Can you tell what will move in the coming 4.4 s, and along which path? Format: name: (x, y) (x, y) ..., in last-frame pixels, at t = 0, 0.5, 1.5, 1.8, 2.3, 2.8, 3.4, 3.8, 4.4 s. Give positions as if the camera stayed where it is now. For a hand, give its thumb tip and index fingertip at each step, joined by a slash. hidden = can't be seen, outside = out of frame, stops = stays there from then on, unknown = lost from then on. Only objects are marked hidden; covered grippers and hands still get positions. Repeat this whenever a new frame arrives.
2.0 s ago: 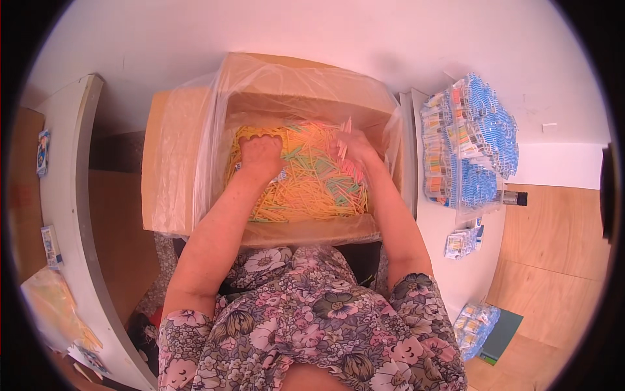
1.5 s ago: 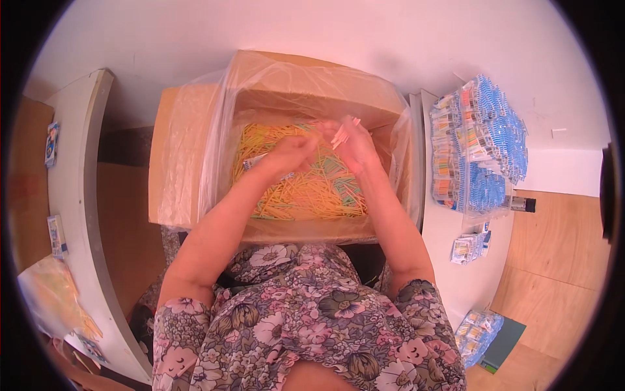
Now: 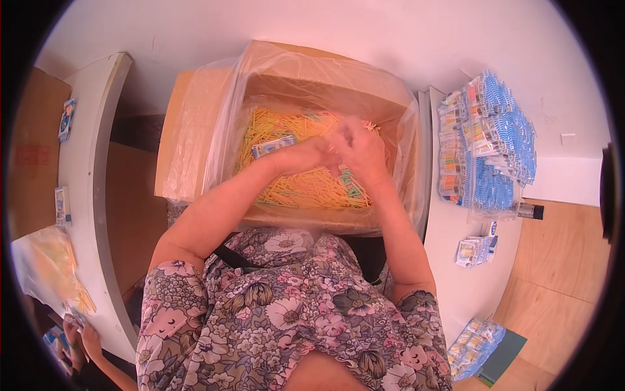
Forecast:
bunch of pink plastic sticks: (338, 149) (352, 157) (346, 175) (340, 183) (354, 185) (360, 152) hidden hidden hidden
small blue and clear packet: hidden (284, 152) (275, 147) (314, 145) (333, 141) (336, 153) (341, 150) (472, 250) (467, 250)
left hand: (340, 158)/(346, 159) (291, 159)/(290, 136) (268, 138)/(268, 131) (308, 149)/(312, 143) (323, 143)/(325, 142) (332, 156)/(337, 152) (325, 149)/(326, 150) (254, 148)/(254, 132) (265, 149)/(264, 134)
right hand: (333, 138)/(344, 128) (356, 133)/(360, 144) (344, 152)/(352, 159) (329, 165)/(339, 170) (347, 163)/(358, 173) (362, 123)/(368, 139) (354, 163)/(361, 153) (477, 250)/(480, 247) (379, 166)/(380, 163)

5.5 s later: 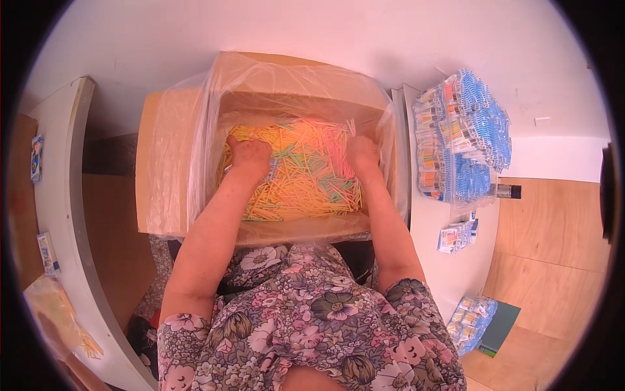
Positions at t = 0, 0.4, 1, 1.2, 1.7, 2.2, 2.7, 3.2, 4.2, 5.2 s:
bunch of pink plastic sticks: (351, 132) (340, 141) (334, 137) (323, 138) (321, 136) (320, 133) (318, 142) (314, 153) (301, 146) (306, 143)
left hand: (257, 157)/(261, 157) (259, 160)/(262, 156) (262, 161)/(265, 156) (266, 166)/(265, 158) (260, 168)/(258, 159) (300, 120)/(320, 142) (320, 166)/(325, 153) (328, 163)/(324, 167) (315, 148)/(322, 143) (317, 155)/(320, 151)
right hand: (354, 144)/(354, 149) (333, 132)/(328, 139) (329, 125)/(326, 127) (317, 126)/(317, 133) (309, 121)/(313, 129) (325, 110)/(314, 119) (311, 133)/(304, 134) (329, 128)/(321, 119) (302, 175)/(306, 119) (301, 162)/(309, 128)

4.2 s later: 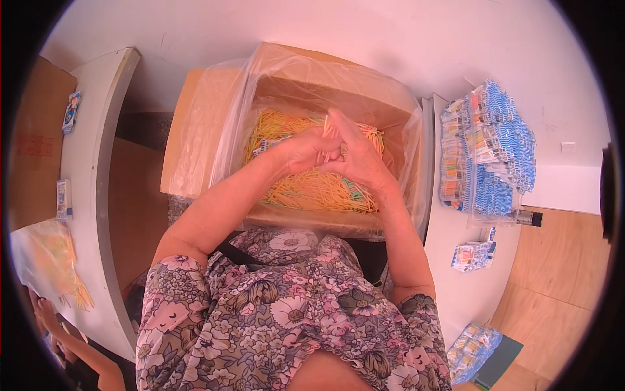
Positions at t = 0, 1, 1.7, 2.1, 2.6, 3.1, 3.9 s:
bunch of pink plastic sticks: (327, 137) (332, 134) (345, 146) (338, 136) (345, 156) (342, 199) (344, 192)
small blue and clear packet: hidden hidden hidden hidden (286, 160) (283, 154) (313, 143)
left hand: (340, 140)/(348, 138) (342, 148)/(345, 145) (347, 154)/(347, 161) (347, 143)/(350, 150) (320, 154)/(319, 138) (271, 152)/(278, 133) (301, 135)/(297, 135)
right hand: (324, 164)/(334, 111) (325, 150)/(335, 119) (358, 128)/(354, 128) (354, 131)/(344, 132) (347, 137)/(348, 145) (338, 182)/(345, 184) (340, 174)/(349, 177)

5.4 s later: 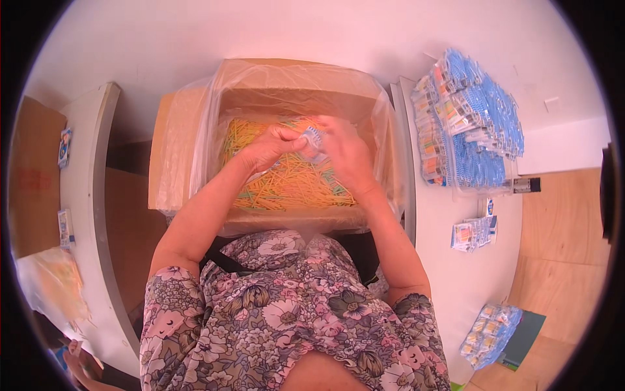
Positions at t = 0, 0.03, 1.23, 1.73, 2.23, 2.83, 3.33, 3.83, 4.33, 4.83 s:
small blue and clear packet: (311, 143) (314, 140) (456, 237) stops
small blue and clear packet: hidden hidden (256, 163) (287, 122) (295, 123) (298, 127) (295, 126) (298, 123) (292, 122) (291, 124)
bunch of pink plastic sticks: hidden hidden hidden hidden hidden (344, 136) (337, 136) (340, 129) (339, 153) (328, 137)
left hand: (306, 143)/(312, 146) (307, 144)/(312, 147) (250, 150)/(246, 144) (285, 117)/(288, 121) (290, 118)/(290, 121) (291, 122)/(291, 125) (291, 120)/(294, 123) stops
right hand: (335, 128)/(335, 122) (328, 135)/(332, 123) (385, 184)/(387, 174) (334, 131)/(336, 133) (342, 147)/(346, 150) (342, 134)/(337, 140) (330, 131)/(327, 133) (328, 130)/(328, 132) (339, 158)/(340, 155) (323, 133)/(319, 137)

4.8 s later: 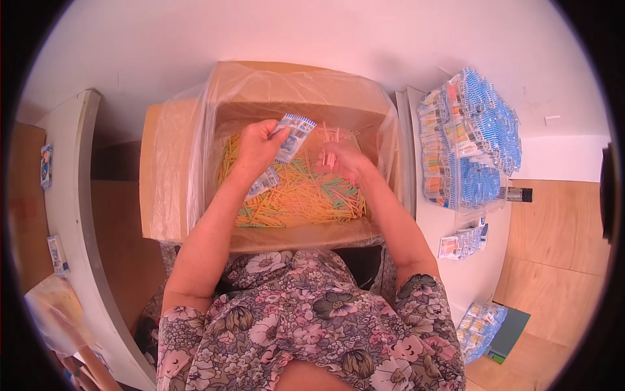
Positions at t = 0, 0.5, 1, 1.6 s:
small blue and clear packet: (293, 138) (291, 140) (319, 182) (318, 196)
bunch of pink plastic sticks: (329, 147) (333, 132) (322, 147) (322, 162)
right hand: (324, 142)/(319, 146) (321, 123)/(324, 130) (318, 139)/(302, 139) (329, 158)/(318, 140)

